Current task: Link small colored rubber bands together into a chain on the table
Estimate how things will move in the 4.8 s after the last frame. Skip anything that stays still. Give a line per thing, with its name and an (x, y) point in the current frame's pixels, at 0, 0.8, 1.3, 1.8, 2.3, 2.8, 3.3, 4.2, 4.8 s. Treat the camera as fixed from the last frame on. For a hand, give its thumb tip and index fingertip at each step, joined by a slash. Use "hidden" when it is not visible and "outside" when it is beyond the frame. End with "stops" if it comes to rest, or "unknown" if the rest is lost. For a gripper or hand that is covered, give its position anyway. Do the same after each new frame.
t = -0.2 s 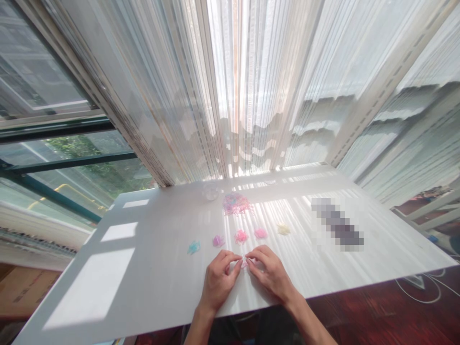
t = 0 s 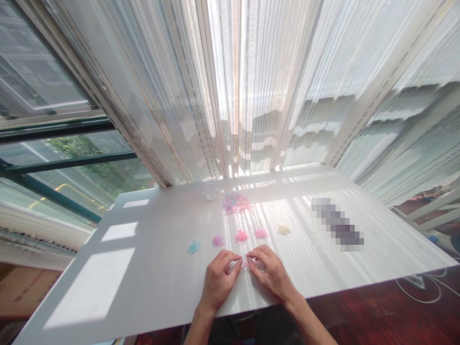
left hand: (239, 262)/(243, 261) (238, 260)/(243, 260) (204, 254)/(206, 253) (185, 254)/(188, 252) (195, 257)/(197, 252) (239, 263)/(240, 260) (241, 262)/(243, 264) (241, 258)/(243, 257) (240, 258)/(242, 257)

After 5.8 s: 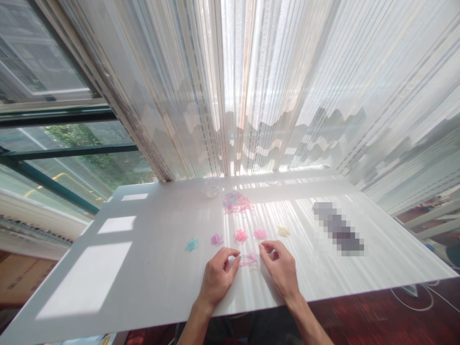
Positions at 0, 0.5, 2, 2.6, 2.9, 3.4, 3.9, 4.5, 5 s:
left hand: (237, 257)/(240, 256) (237, 258)/(240, 257) (238, 258)/(241, 259) (243, 261)/(243, 258) (243, 259)/(244, 261) (240, 261)/(243, 259) (240, 260)/(242, 259) (242, 262)/(244, 263) (225, 255)/(227, 254)
right hand: (261, 245)/(260, 248) (265, 238)/(264, 240) (266, 237)/(266, 241) (255, 261)/(252, 260) (256, 259)/(252, 261) (254, 261)/(250, 256) (249, 261)/(245, 257) (249, 262)/(245, 262) (252, 262)/(248, 263)

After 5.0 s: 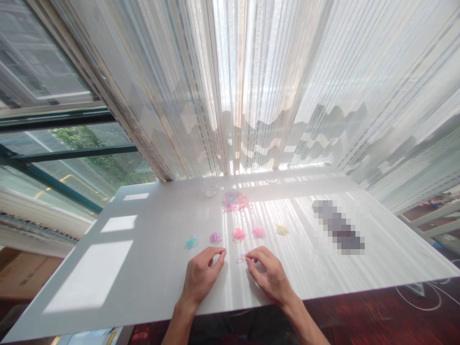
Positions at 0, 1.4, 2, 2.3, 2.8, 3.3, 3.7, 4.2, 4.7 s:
left hand: (223, 253)/(226, 252) (212, 244)/(216, 235) (237, 263)/(239, 261) (235, 261)/(237, 264) (234, 259)/(236, 264) (242, 268)/(245, 270) (243, 268)/(246, 265) (205, 249)/(205, 249) (183, 246)/(185, 244)
right hand: (249, 259)/(245, 261) (250, 257)/(246, 261) (255, 259)/(250, 258) (255, 260)/(251, 263) (255, 260)/(251, 261) (253, 264)/(250, 268) stops

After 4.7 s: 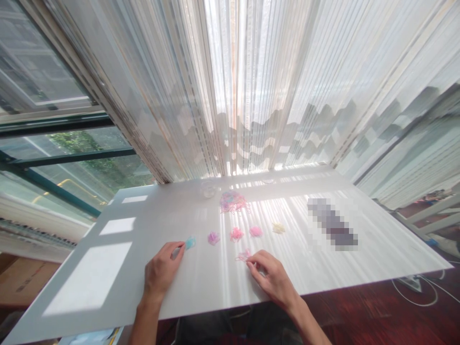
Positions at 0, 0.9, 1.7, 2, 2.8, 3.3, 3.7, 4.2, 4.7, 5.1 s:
left hand: (181, 247)/(183, 244) (237, 260)/(239, 258) (238, 260)/(242, 260) (239, 261)/(242, 261) (229, 241)/(231, 243) (230, 237)/(232, 237) (230, 238)/(231, 239) (235, 260)/(238, 257) (239, 258)/(241, 260) (239, 257)/(242, 258)
right hand: (251, 262)/(248, 268) (252, 262)/(249, 264) (251, 261)/(248, 264) (252, 260)/(248, 260) (254, 257)/(250, 260) (254, 257)/(251, 261) (255, 256)/(251, 261) (255, 256)/(250, 259) (252, 258)/(247, 257) (251, 257)/(247, 253)

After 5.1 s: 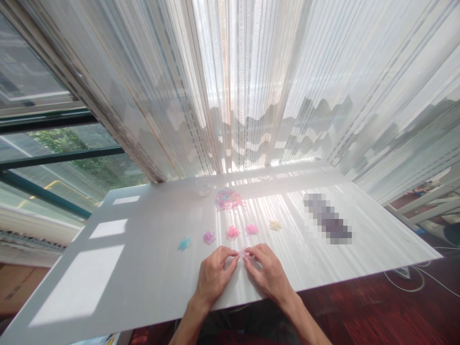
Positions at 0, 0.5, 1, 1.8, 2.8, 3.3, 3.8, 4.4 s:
left hand: (235, 257)/(238, 257) (235, 263)/(239, 262) (199, 255)/(200, 256) (180, 246)/(178, 247) (232, 260)/(235, 263) stops
right hand: (248, 256)/(243, 252) (247, 258)/(243, 261) (249, 257)/(247, 262) (249, 257)/(247, 263) (250, 256)/(246, 260) stops

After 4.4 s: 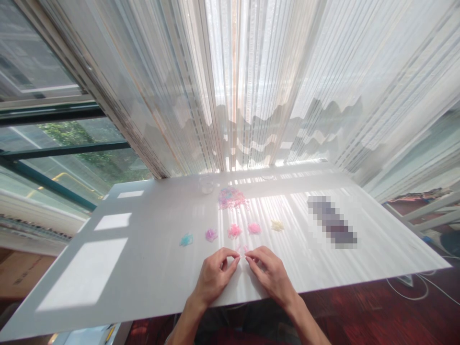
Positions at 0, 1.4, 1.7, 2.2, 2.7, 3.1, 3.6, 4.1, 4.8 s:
left hand: (237, 259)/(238, 260) (232, 235)/(234, 236) (230, 233)/(232, 232) (231, 233)/(233, 227) (232, 233)/(233, 227) (236, 236)/(240, 226) (235, 235)/(238, 226) (235, 255)/(236, 248) (238, 255)/(240, 256)

